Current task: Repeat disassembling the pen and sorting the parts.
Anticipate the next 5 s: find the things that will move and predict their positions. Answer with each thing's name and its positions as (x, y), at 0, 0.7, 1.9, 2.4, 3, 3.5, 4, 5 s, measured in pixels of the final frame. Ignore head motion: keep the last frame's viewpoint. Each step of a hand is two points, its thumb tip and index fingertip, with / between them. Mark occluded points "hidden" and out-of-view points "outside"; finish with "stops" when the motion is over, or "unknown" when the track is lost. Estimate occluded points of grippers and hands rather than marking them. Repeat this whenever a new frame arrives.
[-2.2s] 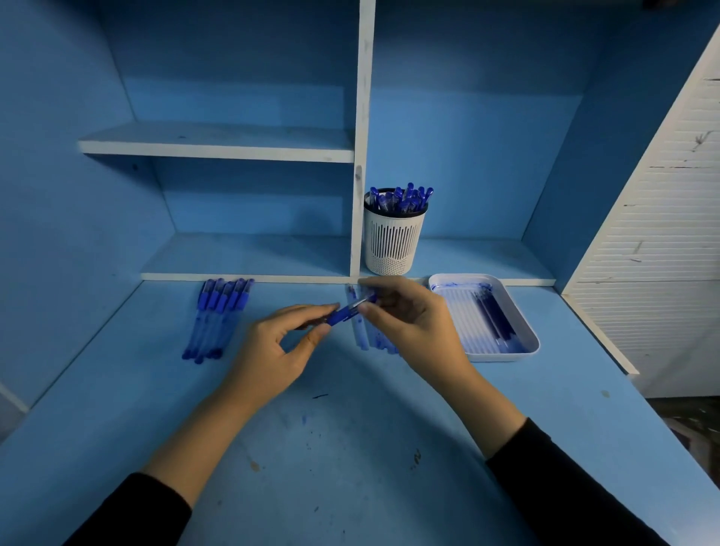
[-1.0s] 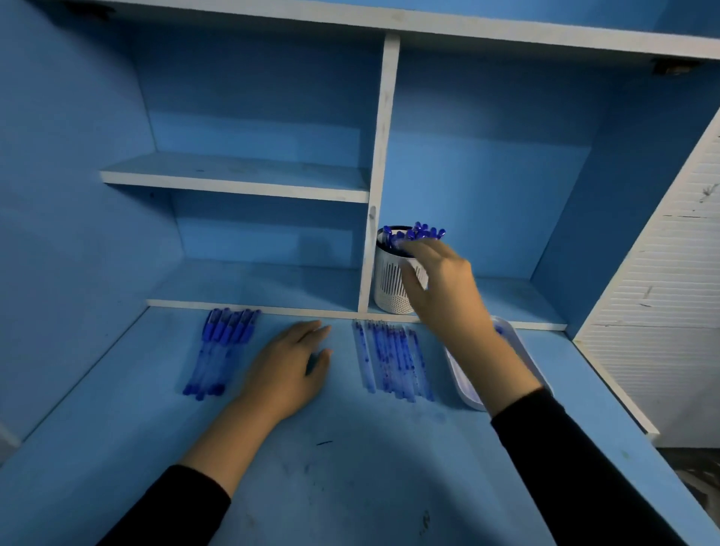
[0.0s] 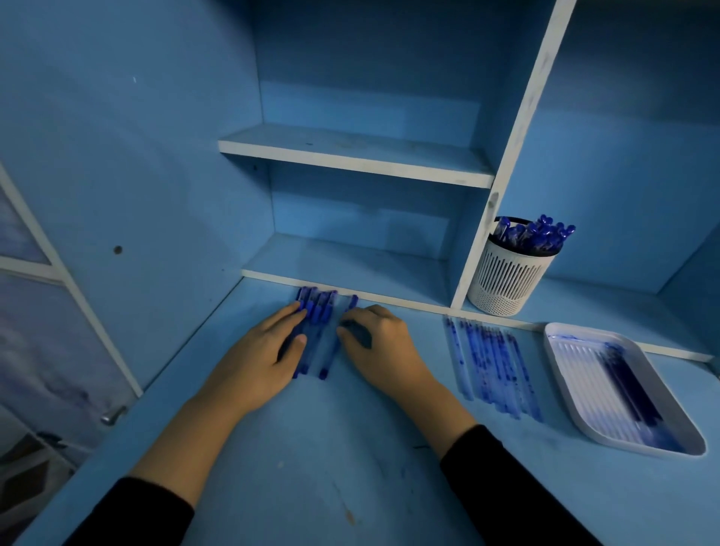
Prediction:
blue gel pen: (339, 335) (377, 338) (443, 386) (438, 386) (403, 370) (400, 372) (406, 383) (404, 383)
translucent blue pen cap: hidden hidden (471, 365) (470, 361) (472, 353) (425, 389) (431, 393) (431, 393)
small silver pen nose cone: hidden hidden hidden hidden (450, 348) (447, 356) (457, 375) (457, 378)
left hand: (300, 333)/(303, 302) (307, 320)/(315, 298) (449, 390)/(463, 365) (446, 385)/(465, 361) (427, 368)/(431, 347) (423, 370)/(428, 349) (431, 381)/(441, 363) (429, 384)/(438, 365)
right hand: (343, 331)/(340, 321) (382, 341)/(374, 323) (485, 362)/(486, 359) (489, 360)/(489, 358) (489, 362)/(489, 347) (429, 400)/(440, 375) (458, 381)/(454, 375) (459, 380)/(453, 376)

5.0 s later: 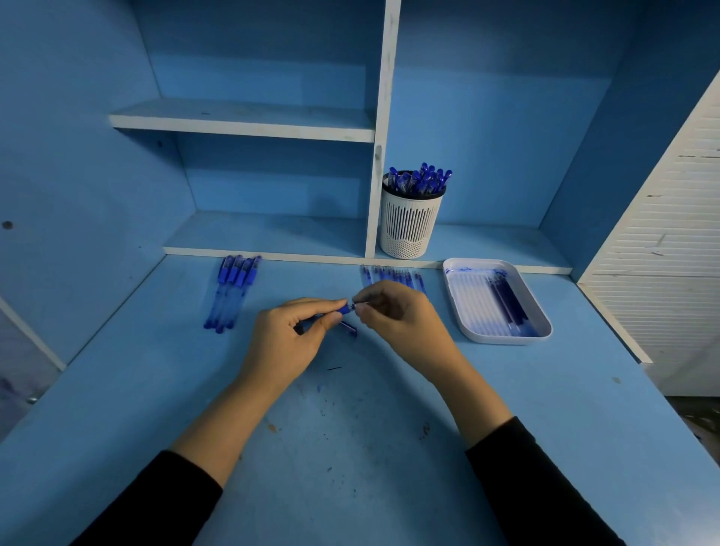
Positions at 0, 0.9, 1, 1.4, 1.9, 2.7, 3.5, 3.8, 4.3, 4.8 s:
blue gel pen: (317, 319) (314, 316) (311, 315) (311, 315) (316, 318) (319, 317) (304, 274) (308, 279) (328, 288) (356, 303)
small silver pen nose cone: (358, 305) (374, 294) (381, 294) (362, 339) stops
clear ink-stained pen refill: hidden (353, 301) (350, 299) (349, 299) (354, 305) (384, 271) (363, 283) (364, 289) stops
left hand: (338, 315)/(343, 298) (333, 312)/(341, 296) (332, 309)/(338, 293) (333, 310)/(339, 294) (338, 314)/(344, 296) (338, 314)/(345, 291) (319, 271)/(324, 255) (323, 276)/(328, 260) (343, 283)/(348, 271) (371, 302)/(382, 288)
right hand: (360, 307)/(355, 304) (379, 296)/(372, 286) (383, 296)/(380, 290) (361, 344)/(361, 338) (366, 302)/(365, 302) (406, 263)/(405, 250) (361, 277)/(360, 267) (360, 279)/(360, 270) (487, 284)/(473, 280) (513, 312)/(495, 303)

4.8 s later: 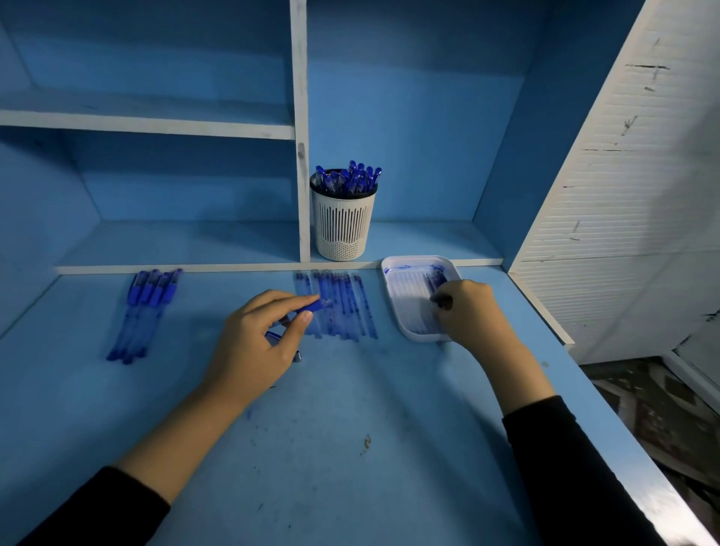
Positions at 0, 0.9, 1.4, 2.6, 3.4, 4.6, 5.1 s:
blue gel pen: (288, 315) (287, 318) (286, 320) (270, 327) (249, 321) (262, 332) (262, 334)
small silver pen nose cone: (298, 357) (298, 357) (298, 357) (298, 357) (310, 332) (312, 319) (314, 323)
dark blue ink refill: (434, 292) (399, 267) (376, 281) (327, 302) (296, 303) hidden hidden
left hand: (304, 313)/(314, 297) (305, 312)/(312, 294) (308, 313)/(316, 297) (293, 320)/(298, 299) (268, 317)/(273, 301) (283, 331)/(291, 316) (284, 333)/(294, 318)
right hand: (451, 307)/(434, 299) (398, 285)/(392, 271) (368, 279)/(377, 276) (337, 299)/(340, 293) (314, 336)/(308, 334) (314, 324)/(314, 321) (312, 330)/(311, 322)

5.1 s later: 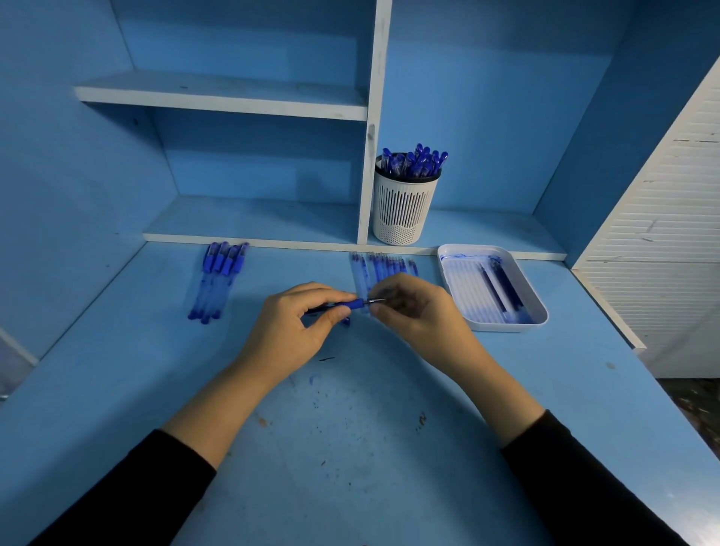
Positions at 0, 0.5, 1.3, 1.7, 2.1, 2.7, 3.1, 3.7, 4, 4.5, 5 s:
blue gel pen: (325, 307) (325, 306) (327, 310) (316, 299) (299, 291) (308, 297) (321, 305) (329, 292) (377, 267) (460, 85) (411, 159)
translucent blue pen cap: (344, 320) (344, 320) (344, 320) (344, 320) (341, 314) (374, 290) (365, 300) (371, 285) (415, 249) (502, 46) hidden
small silver pen nose cone: (374, 301) (374, 298) (376, 305) (362, 291) (340, 280) (352, 290) hidden hidden hidden hidden hidden
left hand: (345, 308)/(355, 294) (343, 306)/(353, 293) (345, 310)/(354, 299) (334, 298)/(341, 283) (313, 290)/(322, 276) (324, 299)/(334, 288) (331, 306)/(343, 293) (337, 293)/(347, 282) (326, 271)/(337, 256) (335, 278)/(328, 259) (336, 275)/(327, 253)
right hand: (371, 307)/(371, 299) (372, 306)/(373, 291) (371, 312)/(374, 301) (360, 304)/(367, 295) (346, 319)/(340, 309) (393, 286)/(381, 280) (366, 305)/(363, 292) (372, 291)/(369, 279) (411, 261)/(414, 239) (499, 64)/(506, 43) (419, 136)/(412, 146)

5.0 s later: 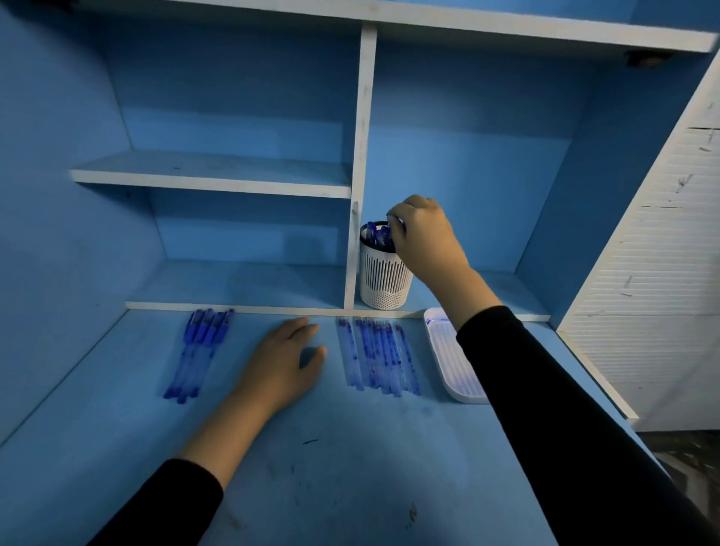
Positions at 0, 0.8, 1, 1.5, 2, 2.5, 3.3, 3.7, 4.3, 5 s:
blue gel pen: (213, 353) (213, 353) (213, 353) (227, 352) (256, 354) (289, 360) (315, 375) (311, 379) (310, 380) (257, 365)
translucent blue pen cap: hidden hidden hidden hidden hidden (268, 315) (337, 353) (338, 353) (342, 351) (303, 394)
left hand: (322, 343)/(313, 319) (187, 353)/(187, 335) (186, 357)/(186, 332) (183, 357)/(184, 325) (181, 354)/(182, 325) (270, 344)/(267, 313) (321, 376)/(329, 353) (320, 377)/(325, 350) (322, 374)/(334, 348) (277, 354)/(279, 337)
right hand: (400, 211)/(394, 218) (251, 363)/(246, 343) (224, 356)/(215, 332) (217, 360)/(224, 343) (263, 355)/(248, 342) (297, 372)/(294, 352) (347, 341)/(343, 335) (346, 349)/(343, 345) (352, 342)/(347, 338) (308, 399)/(312, 391)

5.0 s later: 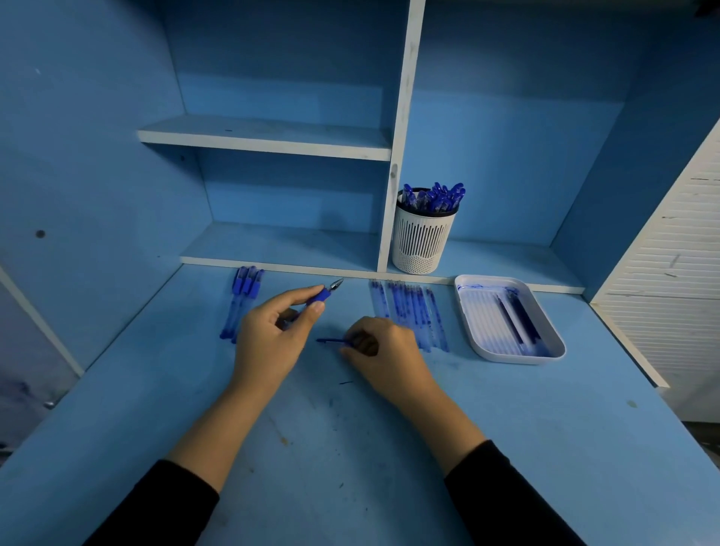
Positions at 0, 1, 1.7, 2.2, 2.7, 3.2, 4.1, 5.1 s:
blue gel pen: (302, 311) (320, 330) (319, 330) (317, 327) (314, 324) (320, 330) (324, 329) (317, 292)
small silver pen nose cone: (336, 284) (359, 321) (359, 322) (376, 313) (356, 354) stops
clear ink-stained pen refill: hidden hidden hidden (356, 316) (352, 314) (357, 321) (389, 296) (374, 301)
left hand: (318, 303)/(321, 287) (335, 328)/(345, 312) (335, 329)/(344, 314) (332, 325)/(340, 310) (330, 323)/(338, 308) (335, 327)/(345, 314) (339, 325)/(347, 309) (331, 288)/(340, 276)
right hand: (344, 347)/(348, 341) (366, 319)/(366, 315) (360, 320)/(361, 317) (376, 315)/(373, 307) (356, 358)/(355, 353) (359, 323)/(360, 303) (403, 296)/(400, 282) (372, 290)/(366, 284)

